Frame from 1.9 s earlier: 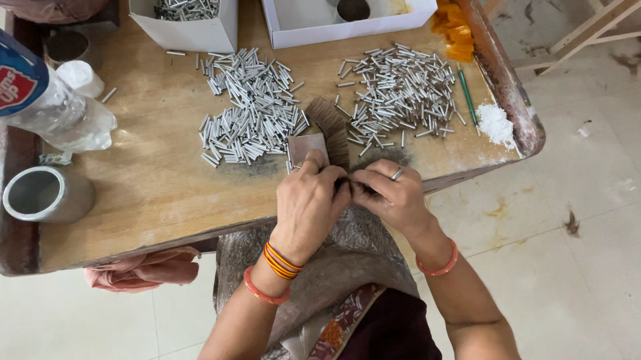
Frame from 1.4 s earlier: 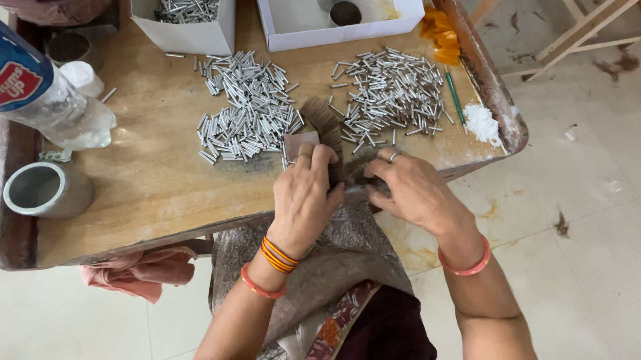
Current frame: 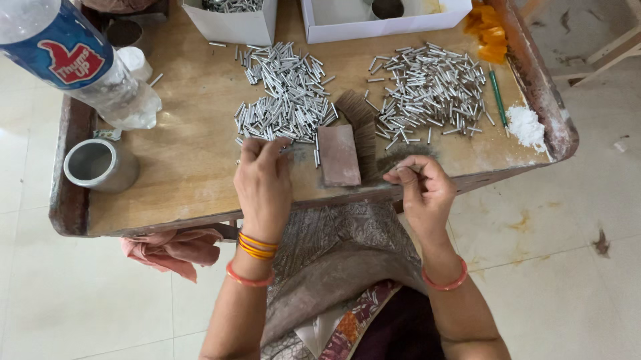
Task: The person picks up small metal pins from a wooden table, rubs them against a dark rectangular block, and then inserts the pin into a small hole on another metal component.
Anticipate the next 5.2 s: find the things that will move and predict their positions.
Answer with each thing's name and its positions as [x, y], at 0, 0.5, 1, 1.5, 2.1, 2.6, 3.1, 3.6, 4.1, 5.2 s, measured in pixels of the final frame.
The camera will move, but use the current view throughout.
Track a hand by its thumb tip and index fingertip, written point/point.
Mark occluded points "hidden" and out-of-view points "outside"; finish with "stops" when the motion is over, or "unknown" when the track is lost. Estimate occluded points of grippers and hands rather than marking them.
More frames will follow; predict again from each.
small silver tube: hidden hidden hidden hidden [283, 167] [370, 214] [368, 212] [356, 212] [354, 216] hidden
left hand: [285, 153]/[285, 141] [310, 156]/[307, 138] [304, 159]/[303, 139] [281, 180]/[275, 168] [274, 160]/[268, 157] [364, 219]/[344, 190] [353, 209]/[323, 199] [346, 214]/[311, 196] [345, 216]/[311, 196] [366, 172]/[367, 149]
right hand: [402, 168]/[402, 168] [399, 165]/[400, 163] [401, 166]/[402, 164] [400, 170]/[400, 170] [397, 171]/[398, 170] [385, 212]/[384, 207] [382, 207]/[386, 200] [360, 222]/[361, 208] [365, 215]/[360, 209] [380, 170]/[373, 159]

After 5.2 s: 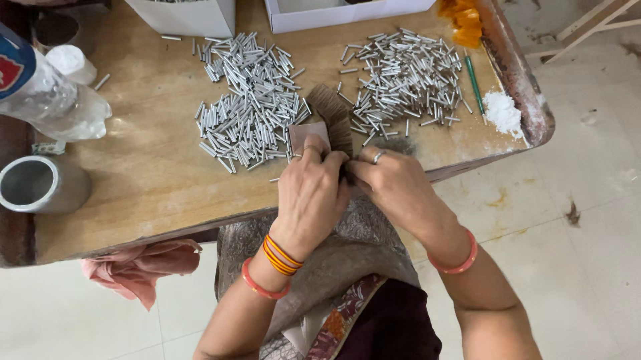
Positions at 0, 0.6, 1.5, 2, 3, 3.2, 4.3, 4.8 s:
small silver tube: hidden hidden hidden hidden [348, 231] [346, 231] [330, 240] [360, 204]
left hand: [344, 182]/[343, 159] [345, 183]/[342, 174] [360, 231]/[338, 191] [339, 231]/[324, 204] [343, 235]/[308, 210] [340, 235]/[299, 218] [324, 240]/[283, 225] [319, 214]/[294, 196]
right hand: [359, 179]/[350, 168] [361, 181]/[367, 176] [367, 238]/[370, 230] [356, 233]/[352, 226] [361, 227]/[360, 224] [357, 228]/[360, 224] [342, 251]/[335, 232] [367, 204]/[372, 197]

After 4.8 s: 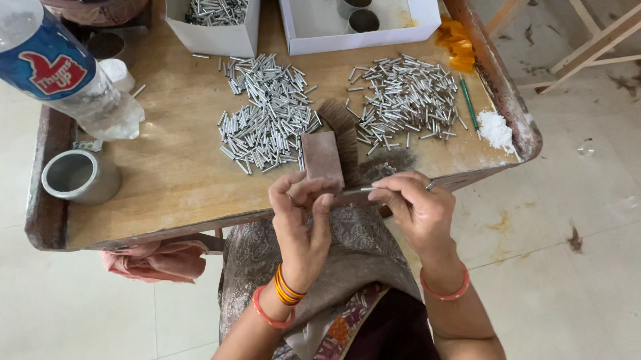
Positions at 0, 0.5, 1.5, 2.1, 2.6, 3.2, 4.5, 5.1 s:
small silver tube: [368, 189] [355, 207] hidden hidden hidden hidden hidden hidden
small silver tube: hidden hidden hidden hidden hidden hidden [273, 167] [357, 210]
left hand: [329, 197]/[306, 178] [349, 210]/[326, 174] [350, 175]/[342, 133] [351, 175]/[353, 152] [357, 170]/[353, 163] [344, 202]/[338, 180] [280, 163]/[274, 158] [350, 217]/[337, 195]
right hand: [374, 190]/[379, 182] [356, 225]/[395, 181] [400, 161]/[398, 125] [370, 170]/[360, 156] [362, 172]/[368, 163] [381, 184]/[384, 168] [387, 166]/[387, 166] [372, 207]/[370, 204]

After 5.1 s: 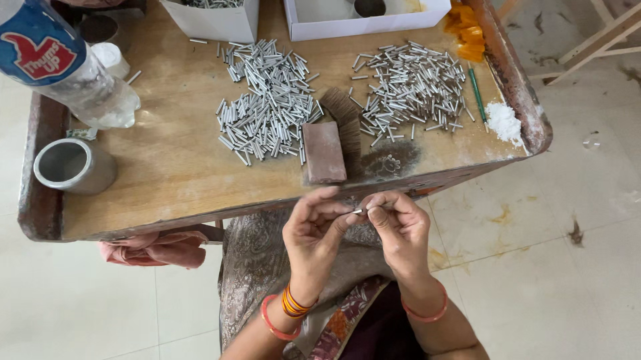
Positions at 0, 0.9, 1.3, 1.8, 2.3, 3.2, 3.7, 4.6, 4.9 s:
reddish-brown rectangular block: [324, 151] [324, 151] [324, 151] [324, 151] [324, 151] [324, 151] [338, 153] [339, 158] [337, 162]
bundle of brown bristles: [346, 125] [346, 125] [346, 125] [346, 125] [346, 125] [346, 125] [346, 125] [369, 146] [360, 151]
small silver tube: [358, 211] [343, 213] [342, 220] [339, 223] [337, 216] [352, 216] hidden hidden hidden
left hand: [350, 218]/[337, 196] [334, 215]/[299, 196] [336, 222]/[293, 196] [335, 223]/[296, 199] [335, 223]/[301, 206] [339, 218]/[316, 203] [367, 178]/[345, 129] [372, 186]/[332, 129] [372, 192]/[333, 134]
right hand: [373, 209]/[371, 205] [351, 220]/[349, 206] [350, 226]/[350, 211] [351, 230]/[349, 222] [344, 227]/[344, 218] [361, 221]/[359, 213] [387, 179]/[387, 143] [386, 127]/[385, 97] [386, 159]/[385, 139]

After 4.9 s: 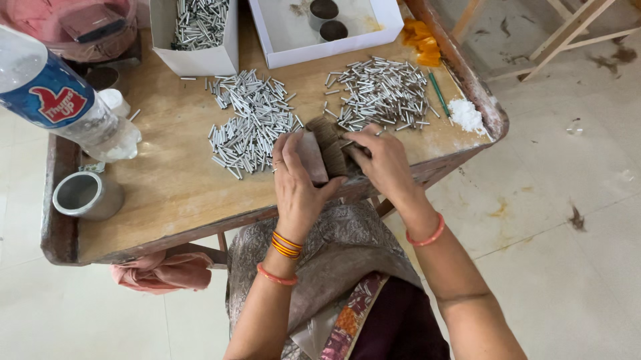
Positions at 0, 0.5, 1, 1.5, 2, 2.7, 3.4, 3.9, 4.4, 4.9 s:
reddish-brown rectangular block: [309, 157] [312, 159] [315, 160] [315, 160] [300, 156] [292, 151] stops
left hand: [343, 179]/[298, 131] [346, 181]/[302, 138] [344, 183]/[304, 139] [335, 185]/[298, 134] [328, 184]/[297, 136] [321, 172]/[316, 149] [321, 165]/[318, 156] [318, 190]/[301, 163] [335, 204]/[312, 173] [318, 201]/[305, 181]
right hand: [354, 151]/[351, 134] [361, 121]/[360, 116] [355, 123]/[340, 101] [383, 150]/[365, 126] [328, 176]/[330, 142] [334, 166]/[327, 152] [330, 163]/[331, 155] [349, 184]/[350, 165] [340, 206]/[341, 201] [328, 209]/[327, 200]

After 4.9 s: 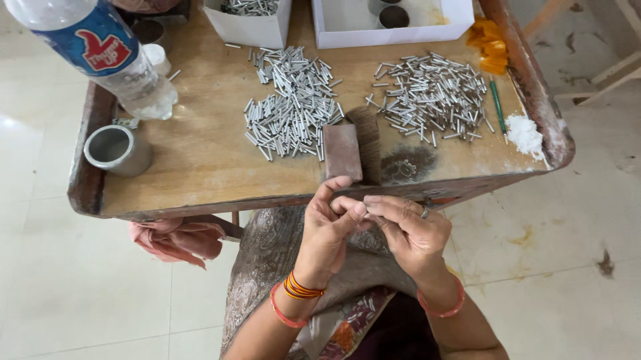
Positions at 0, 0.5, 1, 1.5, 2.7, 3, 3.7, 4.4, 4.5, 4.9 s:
small silver tube: hidden hidden [370, 182] [372, 187] [360, 192] [359, 192] hidden hidden hidden hidden
left hand: [361, 203]/[349, 178] [314, 149]/[312, 142] [360, 187]/[360, 180] [366, 193]/[333, 162] [352, 196]/[321, 169] [353, 196]/[321, 169] [370, 171]/[357, 128] [373, 161]/[371, 148] [374, 161]/[372, 151] [375, 177]/[368, 135]
right hand: [371, 214]/[373, 205] [403, 163]/[403, 161] [394, 186]/[393, 182] [381, 189]/[382, 186] [370, 206]/[367, 178] [368, 197]/[364, 188] [410, 150]/[404, 114] [379, 167]/[381, 153] [381, 164]/[383, 154] [406, 177]/[408, 165]

